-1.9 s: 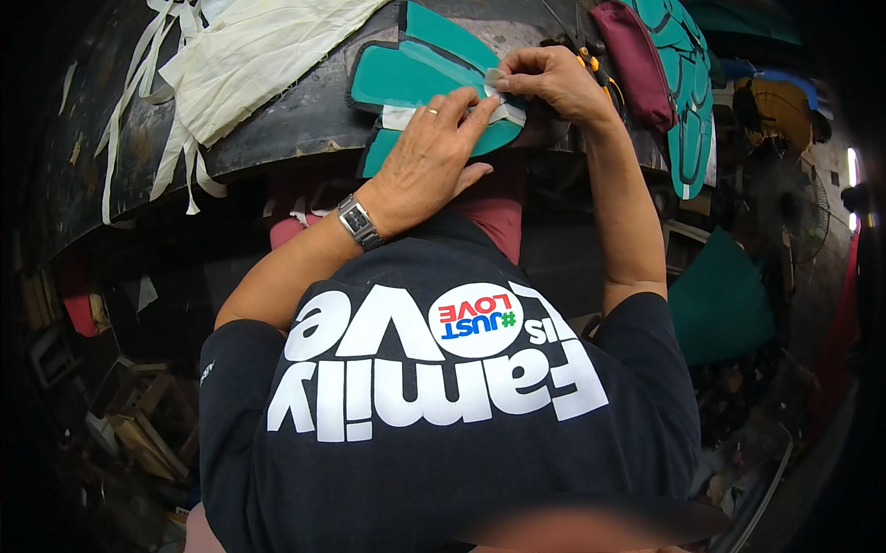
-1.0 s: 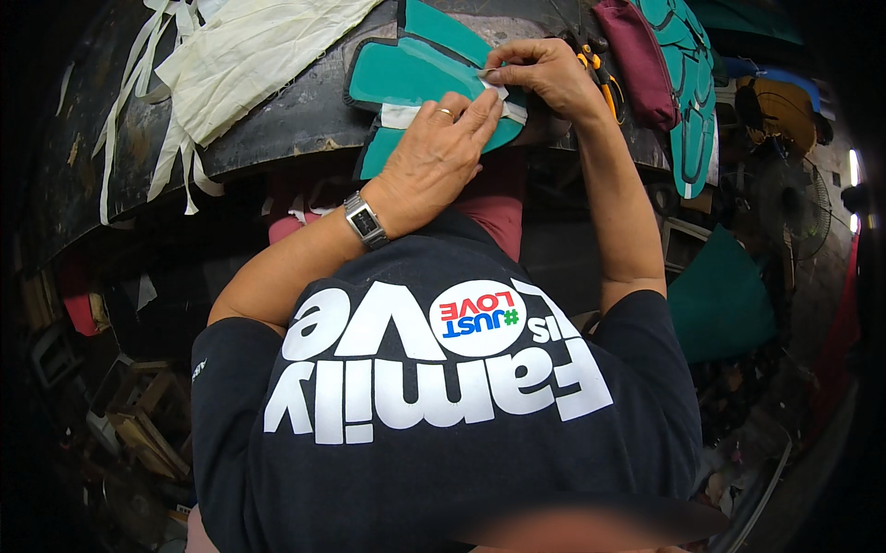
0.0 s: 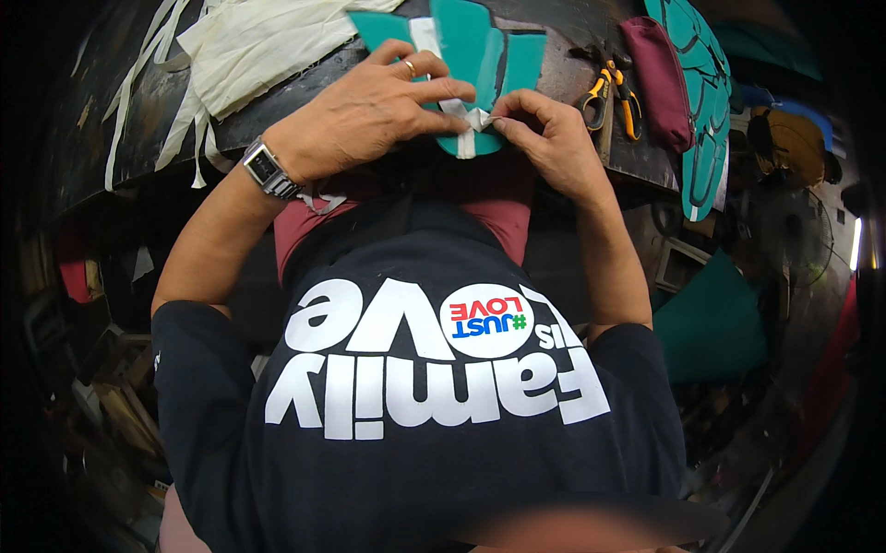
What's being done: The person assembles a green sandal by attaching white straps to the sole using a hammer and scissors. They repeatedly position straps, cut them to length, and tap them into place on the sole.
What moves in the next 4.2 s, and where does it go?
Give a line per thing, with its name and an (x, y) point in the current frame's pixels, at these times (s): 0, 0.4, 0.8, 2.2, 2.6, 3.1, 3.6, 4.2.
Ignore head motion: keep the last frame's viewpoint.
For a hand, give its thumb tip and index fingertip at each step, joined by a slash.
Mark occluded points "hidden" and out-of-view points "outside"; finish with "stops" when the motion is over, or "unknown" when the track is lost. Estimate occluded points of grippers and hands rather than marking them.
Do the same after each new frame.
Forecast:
green fabric shoe upper: (467, 69) (452, 75) (450, 74) (456, 64) (499, 94) stops
short white fabric strip: (479, 119) (482, 110) (482, 114) (489, 101) stops
long white fabric strip: hidden hidden hidden hidden hidden hidden (212, 134) (387, 36)
cream cloth sheet: (266, 46) (266, 46) (266, 46) (266, 46) (266, 46) (266, 46) (266, 46) outside
bunch of white fabric strips: (159, 76) (159, 76) (159, 76) (159, 76) (159, 76) (159, 76) (131, 97) (183, 40)
left hand: (425, 123)/(469, 113) (433, 174)/(473, 120) (432, 176)/(471, 121) (463, 169)/(488, 107) (455, 134)/(473, 68) (190, 142)/(174, 153) (206, 63)/(199, 35) (201, 24)/(198, 12)
right hand: (499, 122)/(498, 117) (494, 112)/(495, 108) (509, 115)/(504, 106) (564, 70)/(577, 67) (602, 73)/(615, 61) (395, 143)/(385, 127) (233, 159)/(217, 152) (656, 112)/(595, 78)

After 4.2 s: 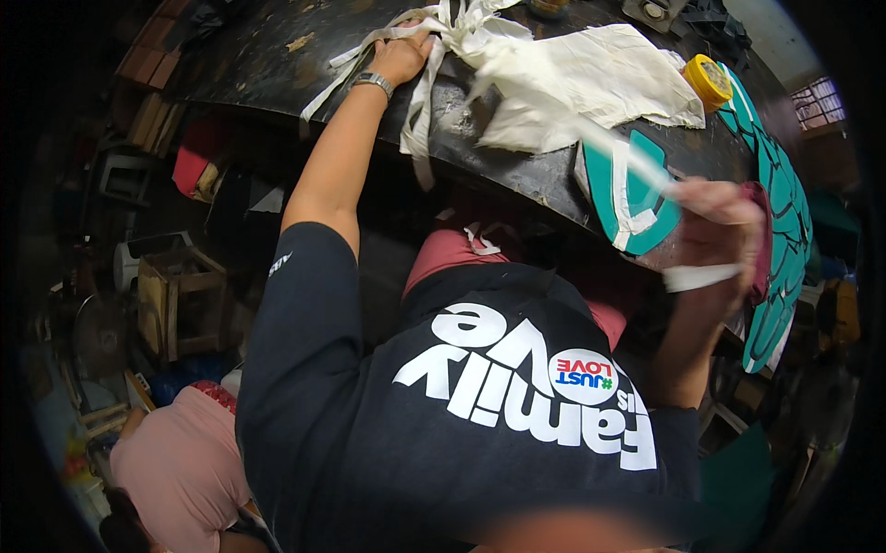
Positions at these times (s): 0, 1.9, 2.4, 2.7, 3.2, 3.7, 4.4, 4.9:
long white fabric strip: (623, 155) hidden (650, 269) (642, 278) (625, 268) (646, 277) (667, 258) (654, 254)
cream cloth sheet: (588, 86) hidden (622, 155) (622, 155) (622, 155) (625, 152) (587, 113) (595, 82)
bunch of white fabric strips: (422, 48) (454, 23) (465, 27) stops
left hand: (430, 43)/(429, 31) (482, 38)/(501, 29) (638, 289)/(647, 291) (638, 267)/(646, 276) (625, 250)/(619, 245) (603, 205)/(622, 188) (525, 158)/(546, 125) (554, 88)/(533, 63)

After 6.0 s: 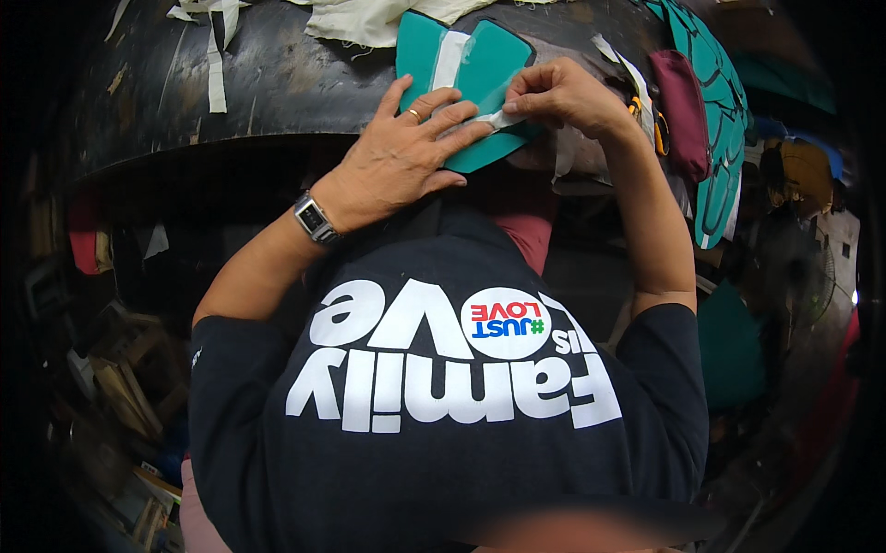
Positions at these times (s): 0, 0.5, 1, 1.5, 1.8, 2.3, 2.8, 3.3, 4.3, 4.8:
green fabric shoe upper: (465, 86) (462, 88) (464, 84) (472, 85) (473, 84) (476, 73) (479, 72) (481, 72) (474, 100) (474, 98)
long white fabric strip: (533, 118) (529, 116) (538, 115) (545, 82) (541, 81) (558, 84) (539, 72) (584, 71) (591, 49) (596, 45)
left hand: (455, 178)/(489, 125) (464, 185)/(497, 122) (470, 181)/(495, 123) (452, 183)/(494, 129) (464, 169)/(494, 124) (519, 161)/(525, 85) (523, 157)/(530, 81) (522, 133)/(528, 79) (526, 69)/(524, 38) (520, 81)/(528, 55)
right hand: (505, 109)/(513, 112) (503, 110)/(513, 110) (525, 120)/(535, 116) (530, 90)/(539, 86) (524, 89)/(533, 81) (545, 92)/(560, 90) (532, 67)/(546, 66) (607, 66)/(614, 57) (642, 141)/(658, 132) (642, 136)/(650, 130)

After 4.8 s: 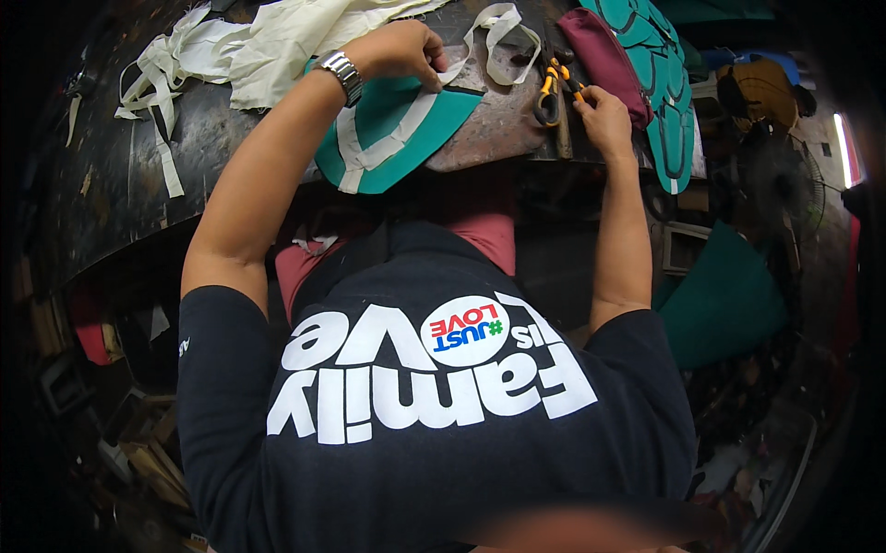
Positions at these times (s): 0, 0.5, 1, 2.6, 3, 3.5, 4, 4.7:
long white fabric strip: (491, 30) (514, 39) (509, 38) (490, 44) (497, 45) (492, 36) stops
orange-handled scissors: (556, 77) (589, 143) (532, 142) (508, 119) (510, 119) (572, 71) (573, 38) (561, 16)
left hand: (434, 91)/(437, 63) (457, 85)/(438, 64) (450, 60)/(431, 59) (465, 66)/(457, 64) (463, 62)/(461, 60) (431, 77)/(440, 46) (445, 140)/(439, 83) (327, 201)/(299, 146)
right hand: (577, 103)/(583, 95) (616, 144)/(594, 171) (551, 185)/(544, 159) (527, 154)/(550, 132) (525, 153)/(554, 142) (576, 95)/(600, 97) (577, 60)/(590, 65) (568, 28)/(575, 25)

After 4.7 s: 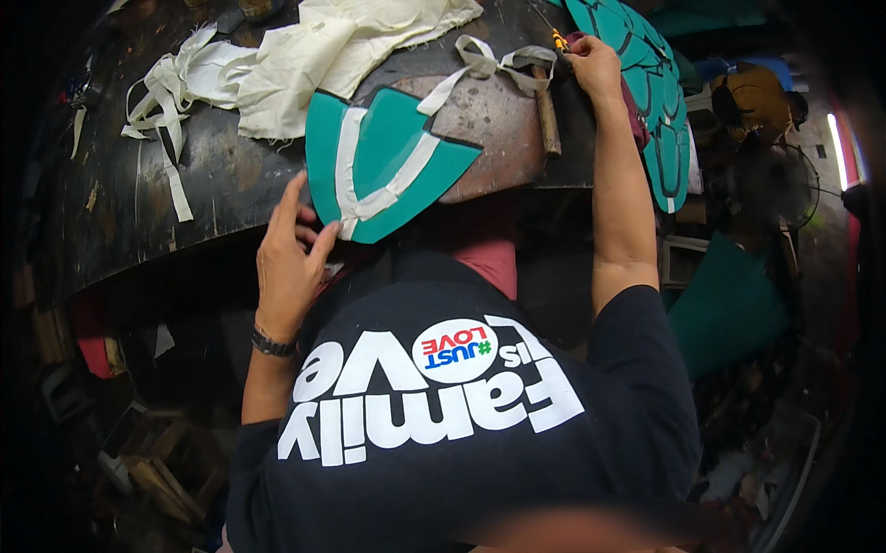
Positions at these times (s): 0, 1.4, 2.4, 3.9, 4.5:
green fabric shoe upper: (383, 159) (424, 140) (427, 137) (434, 145) (432, 144)
long white fabric strip: (491, 62) (462, 105) (469, 128) (550, 196) (550, 178)
orange-handled scissors: (558, 40) (529, 29) stops
wooden-handled hammer: (544, 100) (450, 107) (461, 149) (526, 175) (529, 160)
left hand: (335, 229)/(307, 175) (401, 190)/(401, 165) (402, 190)/(390, 165) (397, 184)/(382, 164) (395, 185)/(384, 164)
right hand: (565, 52)/(572, 49) (484, 130)/(479, 102) (501, 182)/(491, 162) (537, 227)/(529, 197) (544, 205)/(541, 192)

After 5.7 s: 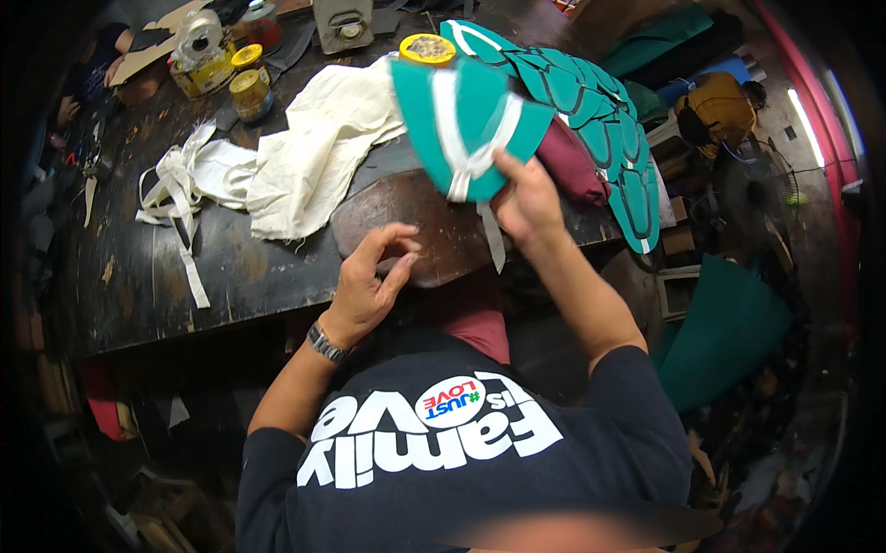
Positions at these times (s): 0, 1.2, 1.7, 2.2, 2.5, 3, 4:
green fabric shoe upper: (468, 127) (484, 44) (475, 62) (475, 62) hidden hidden hidden
long white fabric strip: (491, 232) (491, 232) (491, 232) (491, 232) (491, 232) (491, 232) (511, 210)
wooden-handled hammer: hidden (492, 193) (492, 193) (492, 193) (492, 193) (492, 193) (536, 193)
green fabric shoe upper: hidden hidden (575, 85) (589, 86) (641, 78) (406, 223) (387, 224)
left hand: (410, 261)/(409, 237) (401, 261)/(404, 250) (400, 262)/(402, 252) (400, 257)/(402, 248) (392, 248)/(373, 219) (411, 267)/(407, 239) (490, 221)/(498, 207)
right hand: (497, 147)/(491, 125) (471, 13)/(472, 13) (548, 86)/(586, 78) (573, 78)/(617, 76) (610, 54)/(624, 40) (474, 191)/(480, 152) (525, 170)/(520, 165)

